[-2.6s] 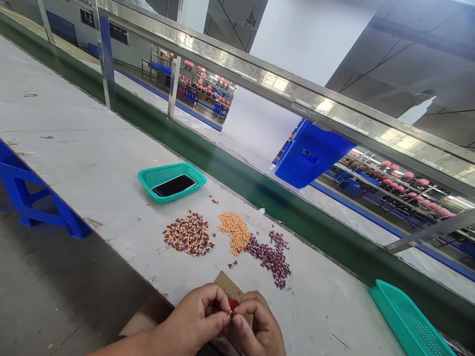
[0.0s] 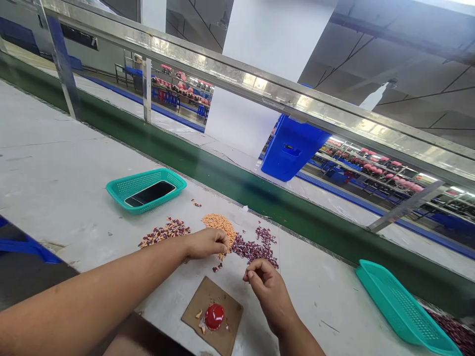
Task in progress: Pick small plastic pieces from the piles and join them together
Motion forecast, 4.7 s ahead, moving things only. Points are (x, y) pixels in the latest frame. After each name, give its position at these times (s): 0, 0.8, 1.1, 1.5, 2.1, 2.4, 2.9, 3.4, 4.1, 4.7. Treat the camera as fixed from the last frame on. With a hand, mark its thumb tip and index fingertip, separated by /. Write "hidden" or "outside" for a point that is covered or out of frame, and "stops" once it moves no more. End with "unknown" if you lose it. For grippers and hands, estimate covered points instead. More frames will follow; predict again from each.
small purple plastic piece: (247, 274) (233, 257) (235, 250) (239, 256) (240, 264) hidden hidden hidden hidden hidden
left hand: (225, 251)/(226, 256) (236, 259)/(231, 262) (235, 254)/(234, 251) (234, 254)/(234, 255) (237, 266)/(240, 263) (229, 270)/(237, 274) (221, 293)/(229, 298) (212, 289)/(221, 293) (223, 299)/(224, 307) outside
right hand: (248, 271)/(247, 276) (236, 258)/(238, 265) (237, 250)/(239, 256) (243, 256)/(246, 262) (245, 265)/(246, 270) (242, 273)/(244, 275) (239, 299)/(238, 300) (248, 301)/(250, 300) (250, 309)/(246, 311) outside

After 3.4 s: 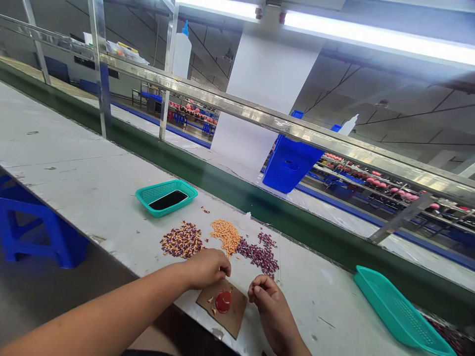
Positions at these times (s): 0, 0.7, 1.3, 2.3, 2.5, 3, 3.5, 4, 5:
small orange plastic piece: hidden hidden hidden (201, 330) (208, 317) (215, 305) (215, 303) (216, 303) hidden
left hand: (222, 277)/(230, 281) (231, 289)/(232, 294) (234, 323)/(238, 323) (204, 330)/(196, 333) (210, 318)/(203, 320) (218, 307)/(208, 314) (219, 301)/(212, 311) (220, 302)/(211, 313) (205, 240)/(206, 244)
right hand: (253, 285)/(254, 287) (254, 293)/(251, 298) (249, 344)/(243, 341) (235, 304)/(230, 304) (234, 302)/(227, 303) (221, 306)/(221, 311) (220, 307)/(219, 311) (219, 307)/(219, 313) (241, 259)/(236, 259)

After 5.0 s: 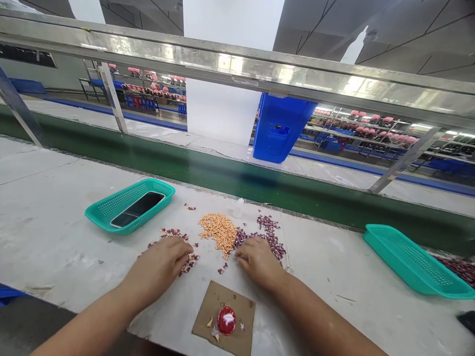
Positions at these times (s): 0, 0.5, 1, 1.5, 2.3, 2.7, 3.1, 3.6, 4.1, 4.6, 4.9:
small orange plastic piece: hidden hidden hidden hidden hidden (207, 308) (214, 320) (218, 325) (219, 325) (221, 320) hidden
small purple plastic piece: hidden (250, 251) (266, 255) (251, 288) (237, 317) (233, 318) (230, 319) (223, 321) (223, 322) (226, 321) hidden
left hand: (188, 254)/(193, 256) (227, 253)/(229, 257) (242, 254)/(242, 258) (237, 288)/(245, 289) (236, 325)/(235, 318) (210, 317)/(206, 313) (220, 322)/(212, 323) (224, 330)/(216, 330) (220, 329)/(215, 333) (221, 319)/(218, 329) (174, 256)/(177, 256)
right hand: (240, 258)/(234, 260) (251, 253)/(247, 257) (269, 255)/(268, 256) (257, 294)/(252, 288) (241, 318)/(240, 318) (234, 320)/(230, 326) (230, 321)/(230, 326) (225, 321)/(225, 324) (223, 328)/(224, 331) (226, 329)/(227, 319) (281, 272)/(276, 273)

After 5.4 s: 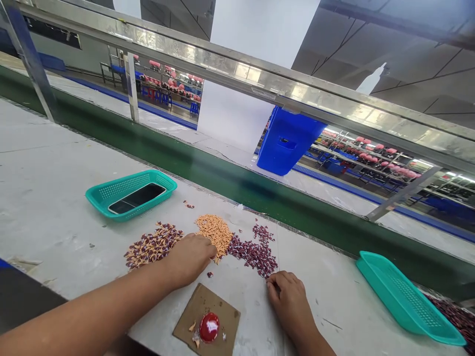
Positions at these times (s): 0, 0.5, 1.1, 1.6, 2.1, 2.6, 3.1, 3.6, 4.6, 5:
small orange plastic piece: hidden hidden hidden hidden outside (192, 347) (193, 354) (193, 352) hidden hidden
small purple plastic piece: hidden (268, 285) hidden hidden hidden hidden (201, 350) (202, 349) hidden hidden
left hand: (209, 257)/(210, 262) (210, 256)/(214, 261) (232, 303)/(239, 312) (211, 346)/(221, 352) outside outside/(189, 355) outside outside (187, 249)/(188, 256) (215, 262)/(217, 265)
right hand: (273, 284)/(269, 289) (268, 285)/(267, 283) (242, 326)/(238, 320) outside/(221, 355) unknown

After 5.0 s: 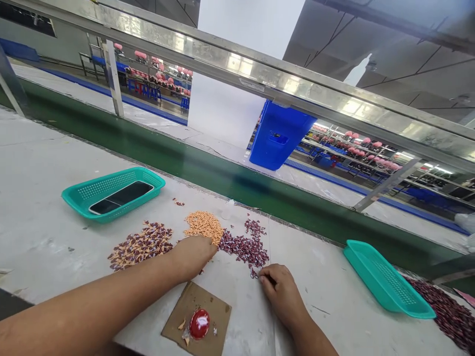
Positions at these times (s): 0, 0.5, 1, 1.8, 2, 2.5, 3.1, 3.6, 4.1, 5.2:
small orange plastic piece: hidden hidden hidden hidden hidden hidden outside (183, 346) (179, 353) (183, 350)
small purple plastic piece: hidden hidden (233, 296) (245, 291) (242, 303) (228, 343) hidden hidden (188, 346) (187, 350)
left hand: (205, 259)/(208, 262) (205, 259)/(209, 264) (215, 258)/(216, 266) (210, 272)/(212, 275) (222, 291)/(221, 296) (209, 337)/(215, 348) outside (187, 355)/(180, 350) outside outside
right hand: (262, 277)/(257, 278) (260, 276)/(256, 279) (239, 294)/(235, 296) (246, 288)/(246, 294) (246, 303)/(243, 307) (235, 345)/(228, 342) (209, 345)/(207, 345) (209, 330)/(203, 337) (190, 348)/(188, 352) (186, 355)/outside

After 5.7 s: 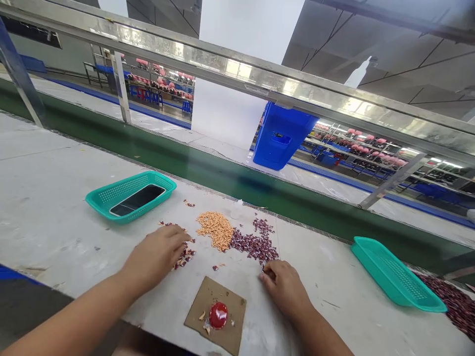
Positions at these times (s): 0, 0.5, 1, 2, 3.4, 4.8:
small orange plastic piece: hidden hidden hidden (204, 318) hidden (209, 288)
small purple plastic piece: hidden hidden (255, 280) hidden (212, 330) (208, 286)
left hand: (185, 246)/(192, 245) (217, 262)/(224, 267) (240, 269)/(245, 274) (207, 322)/(202, 321) (213, 331)/(203, 339) (204, 286)/(204, 295)
right hand: (266, 274)/(264, 277) (267, 268)/(268, 275) (258, 278)/(253, 274) (228, 316)/(223, 319) (214, 334)/(212, 336) (233, 289)/(228, 292)

